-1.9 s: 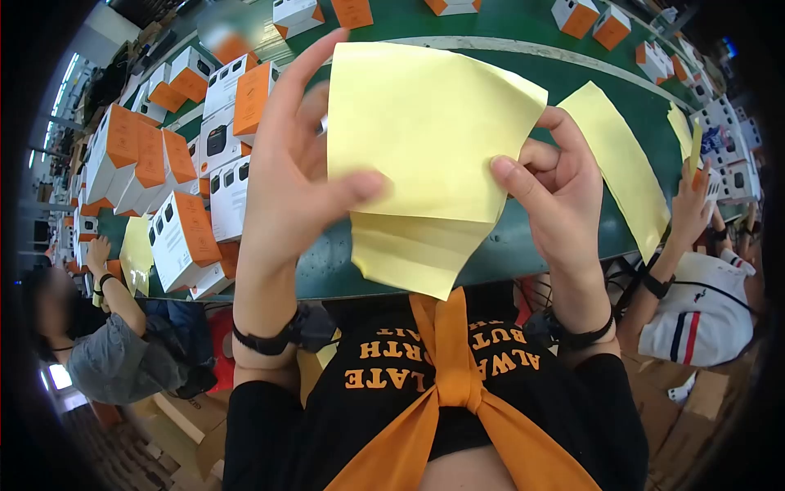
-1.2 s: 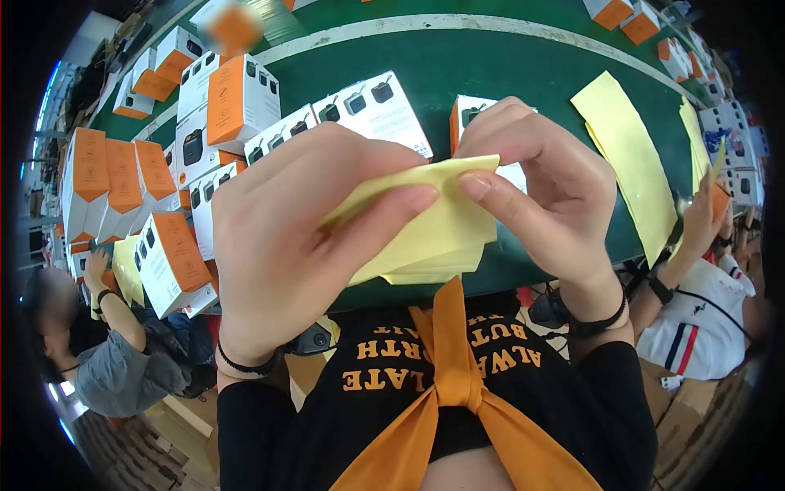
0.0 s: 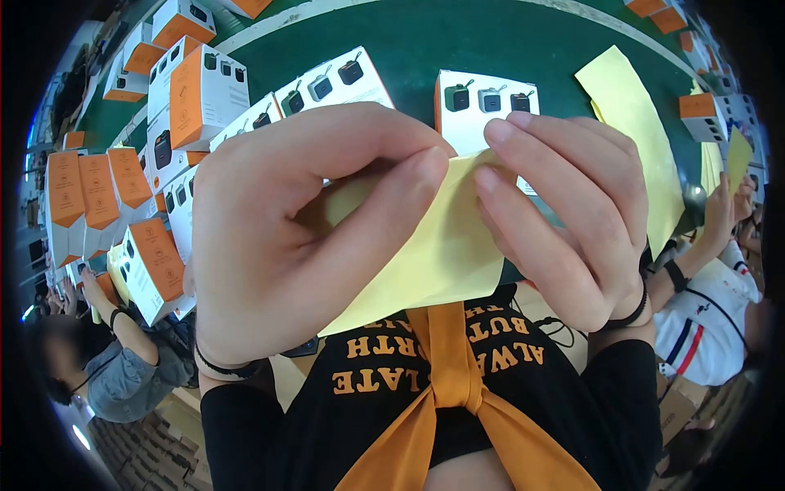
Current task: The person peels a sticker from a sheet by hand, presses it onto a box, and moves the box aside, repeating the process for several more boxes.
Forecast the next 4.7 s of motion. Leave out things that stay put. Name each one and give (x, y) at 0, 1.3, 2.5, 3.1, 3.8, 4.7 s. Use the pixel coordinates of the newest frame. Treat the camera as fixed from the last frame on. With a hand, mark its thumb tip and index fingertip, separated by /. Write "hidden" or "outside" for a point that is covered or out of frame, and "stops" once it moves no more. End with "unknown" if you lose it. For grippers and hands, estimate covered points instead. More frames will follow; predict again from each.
yellow sticker backing sheet: (435, 245) (406, 189) (350, 225) (322, 186) (282, 234) (243, 229)
white and orange speaker box: (487, 125) (495, 132) outside outside outside hidden
left hand: (417, 165)/(421, 169) (466, 109)/(451, 79) (371, 136)/(354, 103) (327, 149)/(300, 119) (246, 141)/(272, 135) (273, 101)/(286, 106)
right hand: (488, 176)/(491, 171) (492, 81)/(493, 80) outside (387, 135)/(386, 106) (354, 138)/(292, 103) (338, 62)/(309, 25)

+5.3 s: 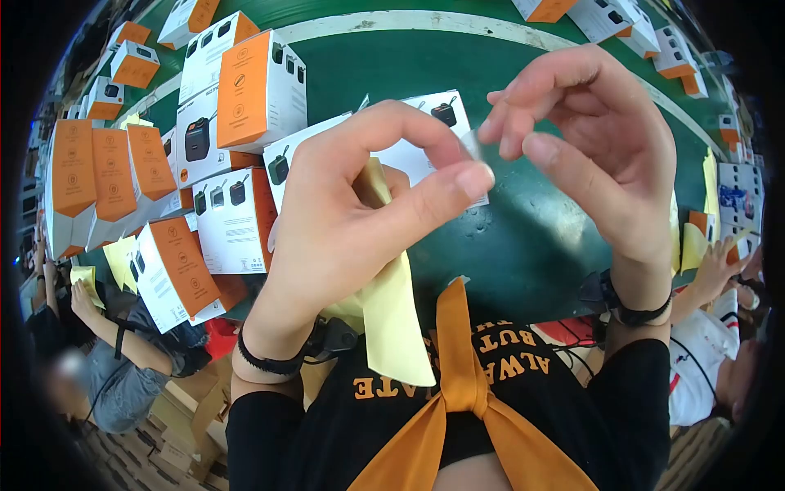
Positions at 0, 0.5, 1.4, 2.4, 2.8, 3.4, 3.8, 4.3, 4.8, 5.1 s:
yellow sticker backing sheet: (390, 295) (460, 271) (473, 304) (398, 283) (376, 265) (388, 266) (393, 267) (343, 324) (329, 293) (447, 292)
white and orange speaker box: (429, 145) (429, 145) (429, 145) (429, 145) (438, 180) (449, 191) (455, 190) outside outside outside
white and orange speaker box: hidden hidden hidden hidden hidden hidden hidden (640, 19) (640, 61) (513, 238)
clear round sticker: hidden hidden hidden hidden (438, 99) (440, 133) hidden hidden hidden hidden
left hand: (451, 160)/(448, 178) (463, 146)/(460, 111) (428, 258)/(425, 215) (378, 168)/(405, 154) (412, 168)/(387, 132) (416, 189)/(397, 145) (426, 193)/(405, 137) (354, 228)/(334, 161) (259, 167)/(266, 167) (424, 109)/(371, 126)
right hand: (535, 145)/(514, 83) (516, 179)/(524, 132) (543, 262)/(522, 204) (576, 291)/(579, 300) (442, 90)/(447, 84) (452, 132)/(444, 122) (463, 143)/(474, 128) (532, 17)/outside (634, 75)/(644, 38) (556, 146)/(552, 104)

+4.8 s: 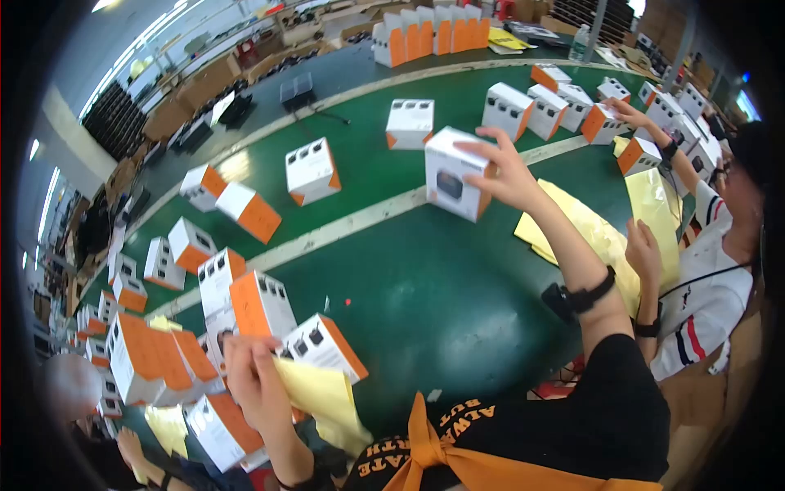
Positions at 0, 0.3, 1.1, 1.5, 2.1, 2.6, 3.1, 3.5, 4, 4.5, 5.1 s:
yellow sticker backing sheet: (321, 399) (370, 379) (399, 427) (392, 426) (394, 403) (388, 394) (384, 400) (389, 384) (379, 401) (390, 415) (426, 416)
white and orange speaker box: (460, 173) (428, 343) (428, 343) (428, 343) (428, 343) (428, 343) (428, 343) (428, 343) (417, 339) (412, 343) (454, 308)
left hand: (273, 345)/(276, 346) (316, 310)/(307, 320) (378, 408)/(367, 386) (375, 404)/(372, 401) (375, 369)/(376, 366) (373, 360)/(374, 358) (375, 358)/(374, 358) (369, 345)/(371, 341) (401, 330)/(380, 317) (406, 349)/(366, 317) (438, 339)/(430, 318)
right hand: (471, 181)/(462, 147) (418, 281)/(407, 258) (408, 396)/(398, 376) (428, 386)/(408, 365) (425, 355)/(403, 352) (419, 347)/(400, 342) (419, 336)/(397, 344) (427, 347)/(415, 349) (400, 293)/(397, 286) (424, 339)/(422, 295) (539, 228)/(531, 206)

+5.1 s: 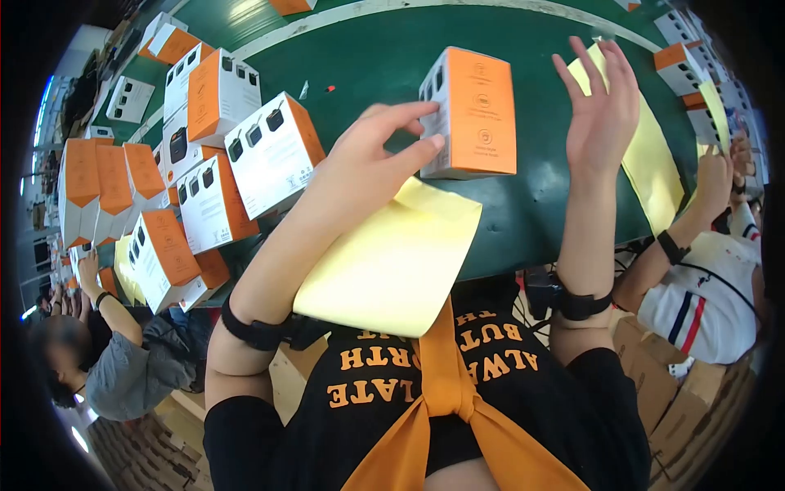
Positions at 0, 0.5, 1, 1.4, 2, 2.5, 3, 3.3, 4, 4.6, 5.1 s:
yellow sticker backing sheet: (390, 260) (361, 246) (366, 225) (366, 218) (368, 223) (276, 252) (252, 245) (348, 210) (335, 172) (325, 225) (293, 296)
white and orange speaker box: (469, 114) (442, 132) (423, 143) (414, 128) (401, 100) outside outside stops
white and orange speaker box: hidden hidden hidden hidden hidden outside outside (439, 39) (355, 25) (319, 78) (307, 106)
white and orange speaker box: hidden hidden hidden hidden hidden outside outside outside outside (501, 89) (501, 89)
clear round sticker: hidden (531, 34) (428, 93) (418, 100) (427, 134) hidden hidden hidden hidden hidden hidden
left hand: (435, 145)/(431, 119) (399, 147)/(369, 76) (404, 137)/(394, 118) (403, 137)/(400, 115) (401, 141)/(400, 117) (252, 134)/(249, 73) (238, 124)/(254, 92) (397, 104)/(364, 48) (341, 46)/(292, 46) (352, 119)/(327, 59) (273, 200)/(286, 150)
right hand: (616, 56)/(604, 37) (544, 47)/(542, 34) (437, 85)/(436, 81) (424, 89)/(426, 88) (417, 122)/(429, 111) (413, 59)/outside outside (420, 17)/outside outside (414, 28)/outside (338, 152)/(270, 86)

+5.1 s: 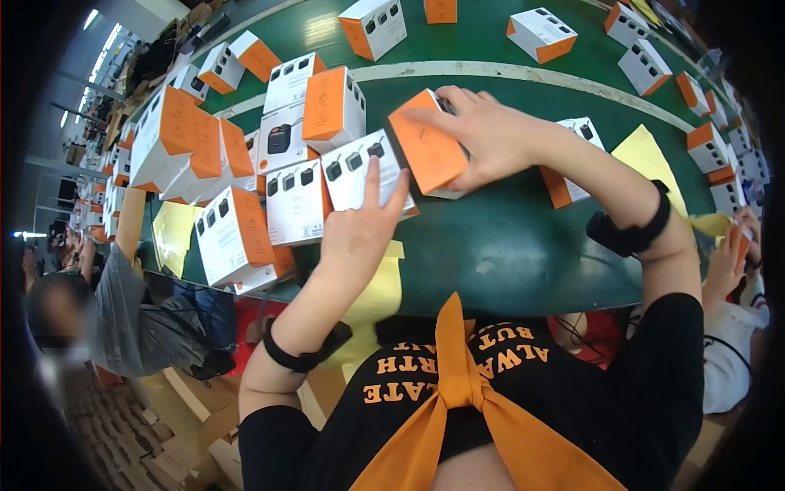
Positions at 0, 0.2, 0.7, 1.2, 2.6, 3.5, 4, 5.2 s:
yellow sticker backing sheet: (374, 301) (357, 290) (410, 284) (490, 246) (504, 217) (533, 224) (557, 220) (547, 195)
white and orange speaker box: (432, 142) (455, 166) (455, 182) (468, 145) stops
white and orange speaker box: (572, 163) (572, 163) (564, 162) (540, 165) stops
left hand: (376, 213)/(400, 173) (366, 226)/(386, 180) (437, 228)/(463, 183) (500, 139)/(480, 137) (424, 226)/(431, 239) (514, 171)/(511, 174) (547, 165)/(539, 174) (524, 188)/(515, 174)
right hand: (453, 186)/(408, 117) (463, 205)/(411, 155) (561, 149)/(569, 111) (507, 247)/(523, 153) (554, 210)/(540, 182) (545, 195)/(555, 169) (570, 192)/(583, 171) (583, 174)/(589, 135)

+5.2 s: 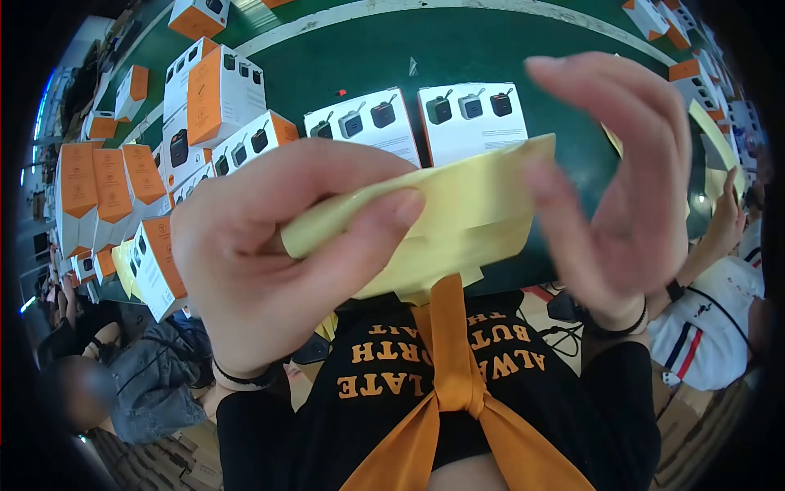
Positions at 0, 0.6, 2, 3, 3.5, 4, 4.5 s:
yellow sticker backing sheet: (448, 221) (423, 244) (445, 242) (425, 192) (428, 190) (363, 247) (314, 294)
white and orange speaker box: (472, 125) (472, 125) (472, 125) (484, 140) (488, 139) (475, 143) outside
left hand: (397, 220)/(386, 190) (395, 240)/(408, 208) (405, 234)/(421, 213) (454, 108)/(436, 93) (459, 111)/(440, 90) (387, 140)/(371, 85) (340, 210)/(310, 152)
right hand: (525, 167)/(535, 95) (478, 235)/(486, 196) (484, 217)/(487, 205) (485, 73)/(487, 72) (479, 80)/(463, 49) (471, 101)/(467, 81) (403, 26)/outside

